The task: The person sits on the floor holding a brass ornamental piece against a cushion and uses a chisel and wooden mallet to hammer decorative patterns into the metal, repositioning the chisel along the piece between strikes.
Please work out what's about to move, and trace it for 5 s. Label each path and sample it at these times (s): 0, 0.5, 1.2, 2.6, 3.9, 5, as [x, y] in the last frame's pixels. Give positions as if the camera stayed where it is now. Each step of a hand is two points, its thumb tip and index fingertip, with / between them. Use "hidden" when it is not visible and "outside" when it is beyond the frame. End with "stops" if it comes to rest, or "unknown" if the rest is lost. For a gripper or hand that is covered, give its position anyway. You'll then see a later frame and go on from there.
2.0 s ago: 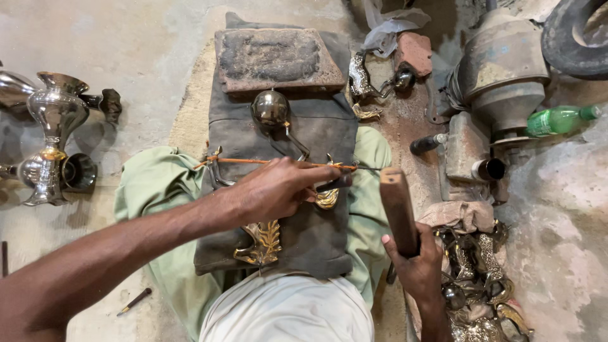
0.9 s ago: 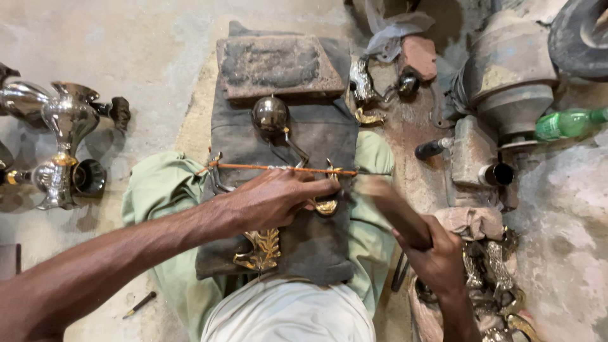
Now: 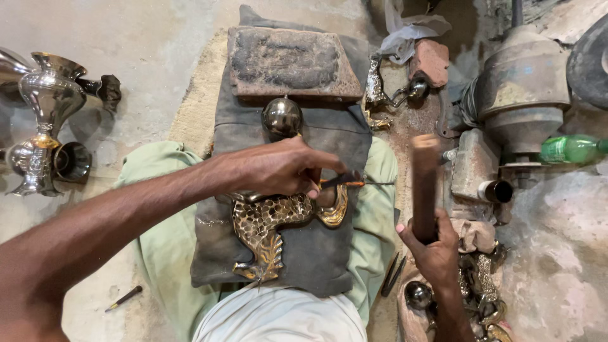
wooden mallet stick: [425, 190] [399, 195] [432, 193] [436, 207] [392, 217] [410, 156]
dark metal chisel: [333, 181] [333, 185] [328, 186] [330, 189] [321, 189] [315, 175]
left hand: [317, 197]/[346, 170] [316, 198]/[345, 173] [313, 198]/[342, 175] [311, 197]/[341, 179] [307, 200]/[337, 178] [298, 192]/[320, 162]
right hand: [399, 227]/[417, 217] [395, 227]/[411, 209] [401, 225]/[407, 216] [399, 232]/[413, 221] [381, 246]/[405, 226] [412, 193]/[412, 171]

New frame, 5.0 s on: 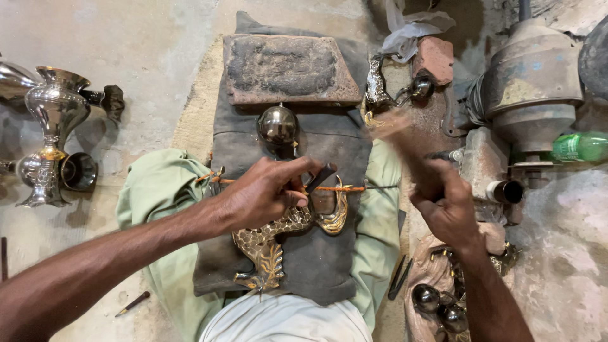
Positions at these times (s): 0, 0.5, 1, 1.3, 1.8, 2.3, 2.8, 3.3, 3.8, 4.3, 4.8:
wooden mallet stick: [414, 158] [400, 158] [386, 174] [420, 164] [420, 172] [376, 194] [402, 194] [372, 214] [381, 243] [404, 260] [371, 249]
dark metal chisel: [316, 181] [316, 179] [318, 179] [318, 180] [320, 182] [319, 186] [318, 188] [315, 190] [329, 212] stops
left hand: [300, 197]/[321, 166] [296, 193]/[320, 163] [303, 196]/[325, 164] [303, 194]/[326, 166] [301, 196]/[329, 169] [298, 196]/[326, 173] [301, 200]/[328, 176] [303, 204]/[322, 184] [309, 219]/[345, 203] stops
right hand: [417, 196]/[416, 173] [406, 193]/[410, 172] [404, 204]/[409, 176] [402, 209]/[411, 181] [399, 214]/[407, 195] [393, 225]/[400, 204] [393, 227]/[403, 210] [386, 248]/[396, 225] [360, 283]/[378, 258] [367, 291]/[380, 271] [357, 295]/[373, 271]

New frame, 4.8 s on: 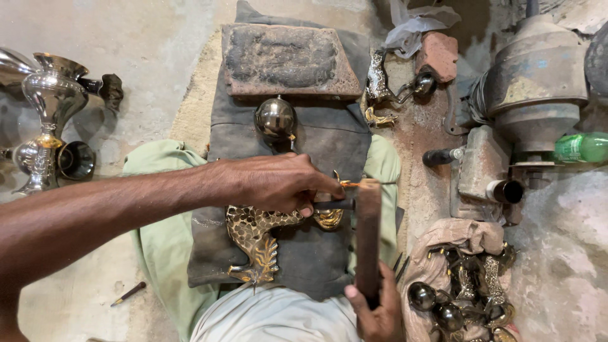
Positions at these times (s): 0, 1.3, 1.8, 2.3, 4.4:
wooden mallet stick: [368, 245] [402, 265] [370, 255] [396, 267] [379, 239]
right hand: [353, 291]/[369, 267] [358, 296]/[375, 275] [358, 295]/[375, 275] [361, 300]/[383, 276] [359, 284]/[377, 260]

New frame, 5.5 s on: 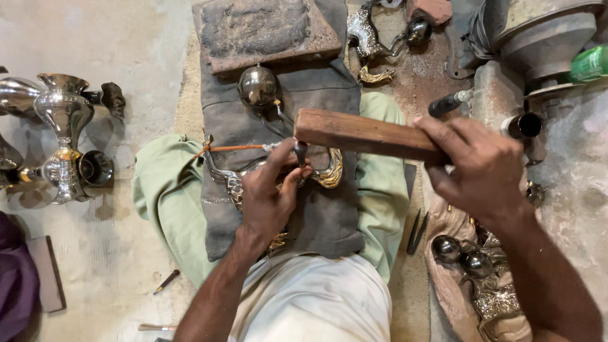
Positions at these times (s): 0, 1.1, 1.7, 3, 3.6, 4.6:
wooden mallet stick: [385, 138] [408, 131] [415, 125] [391, 206] [406, 199] [409, 216]
dark metal chisel: [301, 157] [308, 162] [310, 157] [346, 159] [347, 160] [348, 165]
left hand: [297, 168]/[294, 136] [301, 172]/[303, 141] [299, 174]/[306, 140] [324, 171]/[356, 148] [327, 175]/[354, 150] [324, 179]/[357, 158]
right hand: [427, 151]/[421, 121] [444, 125]/[445, 105] [450, 129]/[454, 109] [377, 249]/[393, 227] [392, 235]/[406, 216] [386, 241]/[403, 224]

